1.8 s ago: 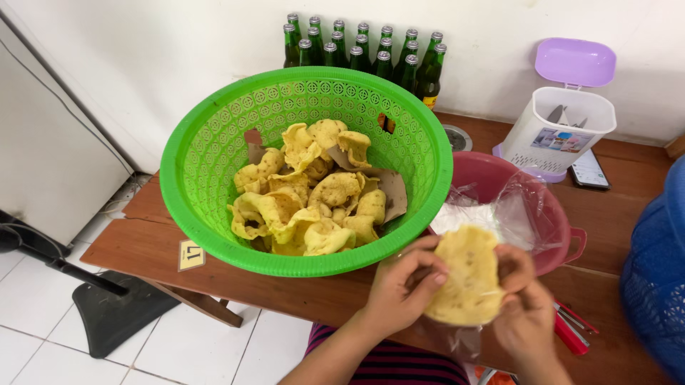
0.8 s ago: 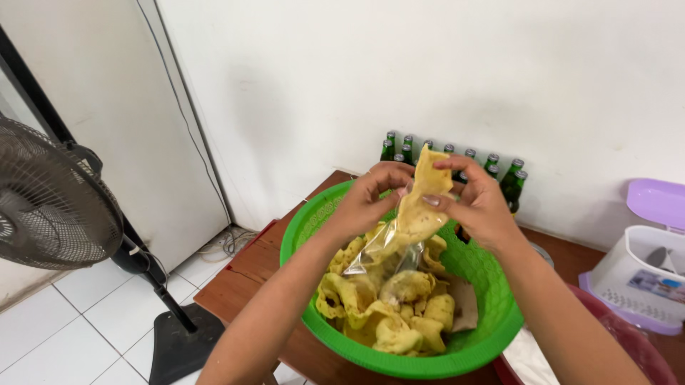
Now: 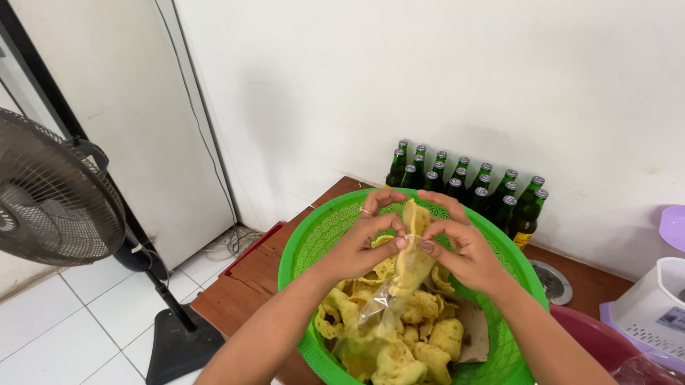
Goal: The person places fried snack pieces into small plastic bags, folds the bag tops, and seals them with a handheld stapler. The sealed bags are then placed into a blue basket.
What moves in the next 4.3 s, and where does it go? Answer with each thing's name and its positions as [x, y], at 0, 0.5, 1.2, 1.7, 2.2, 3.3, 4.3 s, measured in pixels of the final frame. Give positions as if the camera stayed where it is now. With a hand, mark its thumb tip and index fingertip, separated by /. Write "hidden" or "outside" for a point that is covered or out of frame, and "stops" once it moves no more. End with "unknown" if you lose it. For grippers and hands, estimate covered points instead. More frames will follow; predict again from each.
small clear plastic bag: [387, 294] [398, 316] [393, 315] [369, 286] [406, 289] [406, 306] [385, 305]
flat yellow fried cracker: [412, 248] [423, 273] [419, 276] [399, 234] [413, 247] [427, 276] [406, 274]
left hand: [406, 244]/[400, 241] [411, 253]/[410, 251] [413, 251]/[409, 249] [385, 213]/[385, 216] [390, 234]/[388, 233] [420, 274]/[416, 269] [401, 234]/[402, 238]
right hand: [420, 247]/[423, 245] [423, 248]/[423, 247] [427, 251]/[424, 248] [439, 243]/[438, 239] [450, 235]/[448, 243] [429, 252]/[417, 220] [439, 251]/[422, 219]

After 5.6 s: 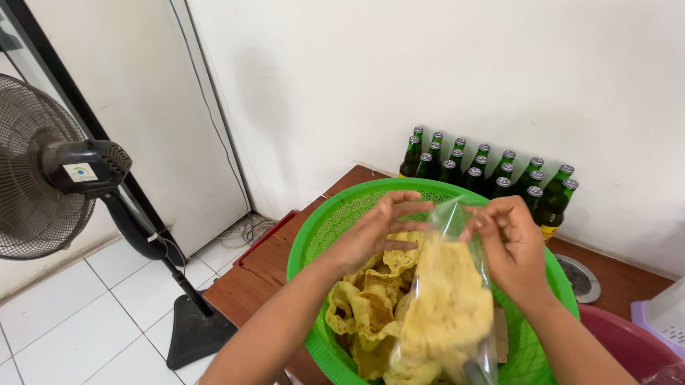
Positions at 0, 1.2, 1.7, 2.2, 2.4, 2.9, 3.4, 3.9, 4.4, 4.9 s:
small clear plastic bag: [447, 299] [425, 250] [440, 239] [404, 207] [400, 208] [406, 221] [402, 222] [404, 221] [405, 215] [417, 233]
flat yellow fried cracker: [447, 299] [418, 261] [440, 247] [389, 220] [383, 222] [383, 239] [378, 240] [381, 240] [385, 235] [398, 238]
left hand: [393, 207]/[415, 203] [438, 239]/[453, 210] [423, 272]/[444, 228] [397, 253]/[363, 189] [399, 260]/[357, 203] [401, 276]/[354, 216] [399, 276]/[349, 217] [401, 277]/[350, 219] [406, 270]/[354, 218] [411, 283]/[371, 210]
right hand: [476, 218]/[479, 220] [463, 217]/[462, 218] [479, 235]/[484, 234] [467, 229]/[464, 218] [413, 284]/[403, 272] [396, 338]/[391, 313] [378, 308]/[357, 285] [381, 346]/[354, 283] [409, 282]/[398, 260] [469, 195]/[467, 159]

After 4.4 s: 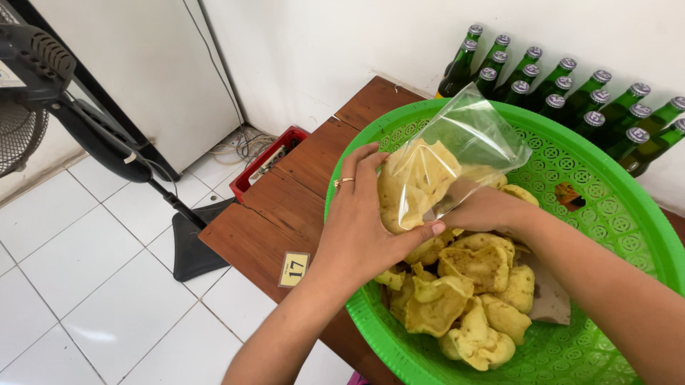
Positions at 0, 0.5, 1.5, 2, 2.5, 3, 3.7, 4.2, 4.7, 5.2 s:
small clear plastic bag: [447, 160] [457, 182] [509, 232] [502, 253] [505, 253] [516, 254] [514, 256] [511, 254] [521, 241] [535, 277]
flat yellow fried cracker: [417, 184] [431, 185] [472, 232] [466, 250] [469, 259] [473, 253] [472, 254] [475, 257] [480, 253] [506, 297]
curled yellow fried cracker: hidden [537, 103] [565, 219] [521, 250] [527, 250] [531, 256] [522, 259] [513, 256] [517, 235] [551, 281]
left hand: [441, 229]/[378, 158] [439, 237]/[400, 149] [472, 292]/[474, 185] [464, 307]/[481, 200] [480, 302]/[487, 202] [477, 286]/[479, 204] [469, 288]/[477, 207] [475, 298]/[488, 218] [464, 270]/[479, 213] [573, 264]/[589, 224]
right hand: [429, 225]/[416, 198] [525, 131]/[528, 79] [558, 237]/[610, 190] [557, 252]/[577, 235] [568, 271]/[588, 251] [582, 288]/[574, 234] [556, 284]/[543, 234] [541, 274]/[532, 234] [577, 293]/[587, 277] [576, 306]/[594, 277]

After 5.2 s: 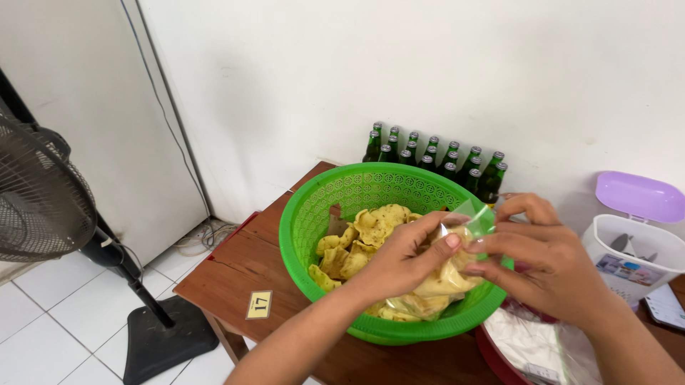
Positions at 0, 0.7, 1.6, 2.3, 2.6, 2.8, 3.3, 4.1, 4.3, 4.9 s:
small clear plastic bag: [444, 262] [564, 373] outside outside outside outside outside outside outside outside
curled yellow fried cracker: [455, 262] [556, 377] outside outside outside outside outside outside outside outside
left hand: [460, 242]/[470, 222] outside/[569, 336] outside outside outside outside [442, 384]/outside outside outside outside
right hand: [474, 275]/[474, 247] [579, 371]/[573, 355] outside outside outside outside outside outside outside outside

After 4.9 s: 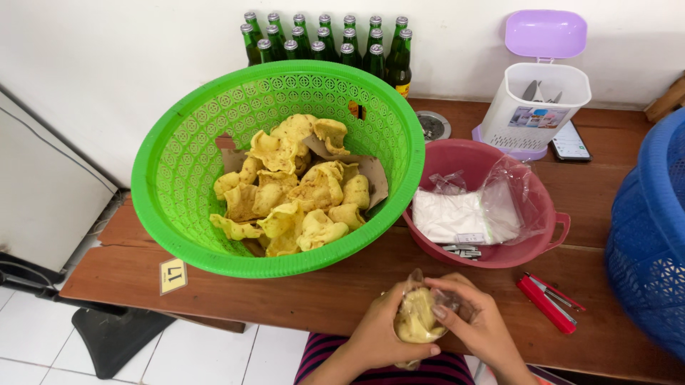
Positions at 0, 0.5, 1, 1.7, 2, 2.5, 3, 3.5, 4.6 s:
small clear plastic bag: [420, 317] [418, 319] [411, 335] [411, 338] [413, 341] [411, 343] [415, 346] [417, 357] [417, 356]
curled yellow fried cracker: [418, 313] [418, 315] [413, 325] [413, 331] [415, 332] [414, 335] [416, 338] [416, 350] [419, 345]
left hand: [438, 352]/[423, 283] [439, 351]/[419, 287] [401, 292]/[401, 282] [416, 304]/[422, 283] [409, 296]/[419, 291] [401, 301]/[412, 297] [395, 304]/[401, 297] [400, 322]/[397, 320] [398, 318]/[395, 305]
right hand: [437, 307]/[428, 288] [438, 304]/[431, 291] [443, 305]/[439, 292] [447, 310]/[442, 298] [448, 313]/[444, 301] [442, 313]/[431, 299] [444, 318]/[436, 304] [445, 335]/[435, 326] [449, 332]/[440, 318]

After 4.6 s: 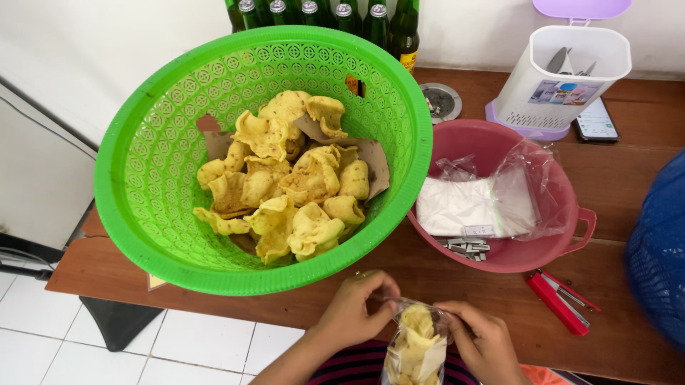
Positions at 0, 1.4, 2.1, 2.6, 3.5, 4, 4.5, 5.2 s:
small clear plastic bag: [415, 343] [402, 376] [403, 379] [406, 336] [413, 341] [408, 336] [412, 331] [427, 328]
curled yellow fried cracker: [417, 333] [408, 365] [408, 367] [408, 322] [415, 329] [412, 330] [412, 329] [421, 326]
red handheld stapler: [561, 302] [561, 302] [561, 302] [561, 302] [561, 302] [561, 302] [561, 302] [542, 288]
left hand: [397, 308]/[395, 294] [401, 332]/[398, 333] [399, 335]/[399, 328] [388, 288]/[398, 286] [401, 311]/[392, 304] [406, 307]/[416, 294] [404, 314]/[404, 309] [413, 310]/[406, 307]
right hand: [449, 319]/[440, 305] [428, 343]/[431, 337] [434, 343]/[428, 329] [440, 308]/[424, 291] [440, 324]/[428, 309] [438, 313]/[442, 297] [442, 319]/[437, 313] [510, 285]/[546, 264]

